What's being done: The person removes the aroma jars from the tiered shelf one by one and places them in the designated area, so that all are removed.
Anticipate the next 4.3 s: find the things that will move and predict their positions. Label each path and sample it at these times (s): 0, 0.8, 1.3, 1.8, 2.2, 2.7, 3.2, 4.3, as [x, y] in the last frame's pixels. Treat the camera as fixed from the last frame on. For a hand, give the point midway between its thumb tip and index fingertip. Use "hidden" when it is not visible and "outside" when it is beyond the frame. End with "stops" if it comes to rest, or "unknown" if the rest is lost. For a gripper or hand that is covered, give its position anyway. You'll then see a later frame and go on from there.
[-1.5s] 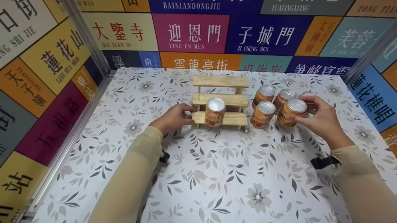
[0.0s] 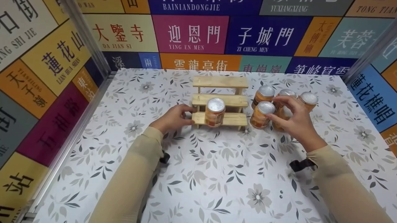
orange jar with silver lid: [215, 112] [215, 112] [214, 112] [215, 112] [222, 114] [236, 112] [258, 102] [318, 99]
right hand: [274, 105] [234, 105] [222, 104] [219, 106] [226, 108] [241, 105] [264, 95] [325, 91]

